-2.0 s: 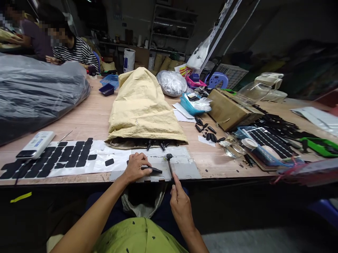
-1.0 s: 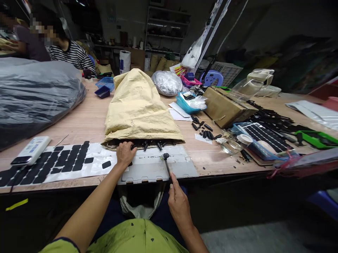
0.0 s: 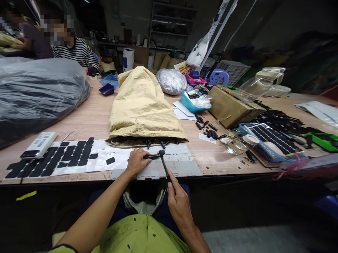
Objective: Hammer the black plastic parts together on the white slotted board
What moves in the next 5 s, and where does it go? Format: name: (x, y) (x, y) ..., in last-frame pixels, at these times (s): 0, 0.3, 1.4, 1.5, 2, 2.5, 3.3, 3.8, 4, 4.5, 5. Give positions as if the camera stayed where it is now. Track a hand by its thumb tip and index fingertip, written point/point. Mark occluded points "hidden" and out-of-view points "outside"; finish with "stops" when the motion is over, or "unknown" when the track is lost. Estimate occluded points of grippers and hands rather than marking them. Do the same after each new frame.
small hammer: (165, 166) (163, 167) (175, 166) (176, 165) (176, 165) (176, 165) (171, 169) (166, 169) (161, 171) (177, 166) (176, 165)
black plastic part: (152, 157) (151, 157) (154, 172) (155, 183) hidden hidden hidden hidden hidden hidden hidden
black plastic part: hidden hidden hidden hidden hidden (162, 144) (153, 159) (152, 160) (151, 159) (153, 163) (154, 186)
left hand: (150, 159)/(151, 156) (150, 159)/(151, 156) (153, 175)/(154, 171) (152, 184)/(153, 179) (162, 154)/(160, 156) (160, 148)/(158, 149) (153, 161)/(153, 158) (153, 161)/(154, 157) (153, 161)/(155, 158) (153, 165)/(153, 162) (154, 189)/(156, 184)
right hand: (170, 184)/(168, 171) (167, 184)/(165, 171) (178, 181)/(178, 169) (178, 181)/(178, 169) (178, 182)/(178, 169) (179, 181)/(178, 169) (176, 186)/(174, 172) (171, 187)/(169, 173) (168, 188)/(165, 174) (180, 182)/(179, 170) (179, 181)/(179, 169)

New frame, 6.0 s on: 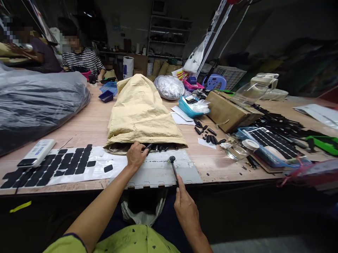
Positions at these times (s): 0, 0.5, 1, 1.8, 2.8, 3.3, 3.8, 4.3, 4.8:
small hammer: (175, 171) (174, 172) (165, 172) (171, 172) (173, 172) (173, 172) (174, 171) (173, 172) (167, 176)
black plastic part: (147, 148) (148, 165) (149, 165) (149, 164) (151, 189) hidden hidden hidden hidden
black plastic part: hidden hidden hidden hidden hidden hidden (148, 148) (151, 165) (150, 166)
left hand: (147, 149)/(146, 149) (148, 167)/(148, 163) (149, 167)/(149, 162) (149, 167)/(149, 163) (145, 190)/(150, 185) (150, 189)/(151, 183) (148, 151)/(146, 151) (150, 167)/(150, 164) (150, 169)/(151, 165)
right hand: (178, 190)/(177, 176) (178, 189)/(177, 175) (169, 192)/(167, 177) (175, 189)/(174, 175) (177, 189)/(176, 175) (178, 189)/(176, 176) (178, 189)/(176, 176) (178, 188)/(176, 176) (171, 195)/(169, 180)

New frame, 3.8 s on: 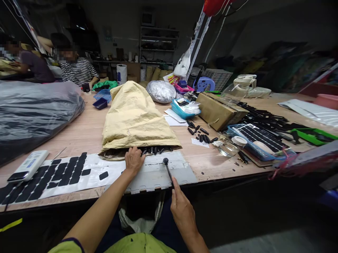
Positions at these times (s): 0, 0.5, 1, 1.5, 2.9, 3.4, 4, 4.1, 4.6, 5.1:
small hammer: (170, 174) (169, 174) (163, 178) (156, 184) (172, 174) stops
black plastic part: (144, 152) (147, 168) (147, 170) (145, 171) (148, 192) (146, 201) (144, 200) hidden hidden hidden
black plastic part: hidden hidden hidden hidden hidden hidden hidden hidden (140, 151) (145, 167)
left hand: (144, 155)/(142, 155) (147, 171)/(147, 168) (147, 173)/(147, 169) (146, 173)/(147, 169) (149, 199)/(148, 193) (145, 206)/(147, 200) (144, 205)/(145, 200) (147, 202)/(146, 196) (142, 152)/(139, 154) (142, 170)/(141, 168)
right hand: (175, 191)/(172, 178) (174, 190)/(172, 178) (168, 198)/(165, 182) (163, 202)/(160, 185) (176, 192)/(175, 179) stops

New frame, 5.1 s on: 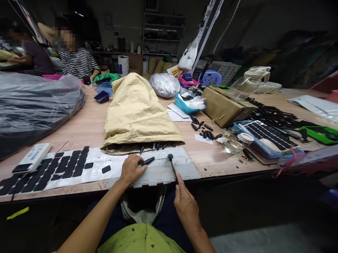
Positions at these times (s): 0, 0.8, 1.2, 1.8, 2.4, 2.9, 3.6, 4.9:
small hammer: (173, 169) (160, 174) (155, 174) (170, 170) stops
black plastic part: hidden hidden hidden hidden hidden (142, 148) (143, 163) (143, 162)
left hand: (144, 165)/(143, 163) (146, 165)/(147, 162) (146, 165)/(147, 162) (147, 166)/(147, 163) (147, 196)/(149, 189) (144, 150)/(141, 150) (143, 164)/(144, 161) (143, 164)/(143, 160)
right hand: (178, 186)/(177, 173) (167, 191)/(163, 176) (163, 190)/(159, 176) (174, 186)/(173, 172) stops

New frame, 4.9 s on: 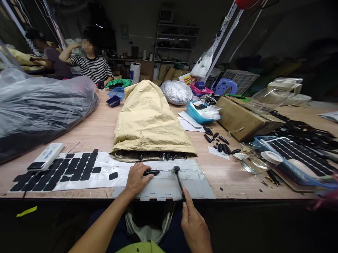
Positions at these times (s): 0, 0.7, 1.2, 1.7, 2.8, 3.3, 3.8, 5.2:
small hammer: (180, 183) (180, 184) (171, 186) (162, 186) (185, 182) (184, 182) (184, 181) (167, 188)
black plastic part: (152, 172) (152, 173) (151, 173) (150, 174) (154, 186) hidden hidden hidden
black plastic part: hidden hidden hidden hidden hidden hidden (139, 157) (154, 173)
left hand: (152, 174)/(151, 170) (152, 175)/(153, 171) (152, 176)/(152, 172) (152, 176)/(153, 172) (156, 192)/(157, 186) (162, 211)/(162, 201) (142, 156)/(139, 156) (154, 176)/(155, 172)
right hand: (185, 203)/(182, 189) (185, 203)/(182, 189) (176, 206)/(174, 190) (168, 207)/(165, 189) (188, 201)/(187, 186) (188, 201)/(187, 186) (189, 201)/(187, 186) (175, 208)/(171, 190)

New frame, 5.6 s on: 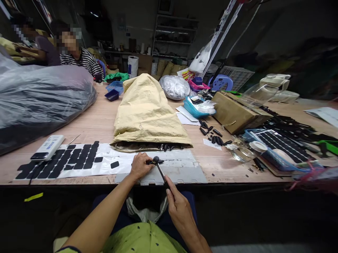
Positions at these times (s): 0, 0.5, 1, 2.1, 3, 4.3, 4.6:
small hammer: (162, 174) (181, 171) stops
black plastic part: (154, 162) (156, 164) (156, 165) (159, 173) hidden hidden hidden
left hand: (153, 164)/(154, 162) (153, 167)/(154, 162) (155, 166)/(154, 163) (156, 173)/(155, 172) (159, 185)/(161, 185) (156, 163)/(156, 160) (156, 163)/(157, 159)
right hand: (169, 190)/(165, 176) (185, 186)/(184, 175) (184, 187)/(183, 175) stops

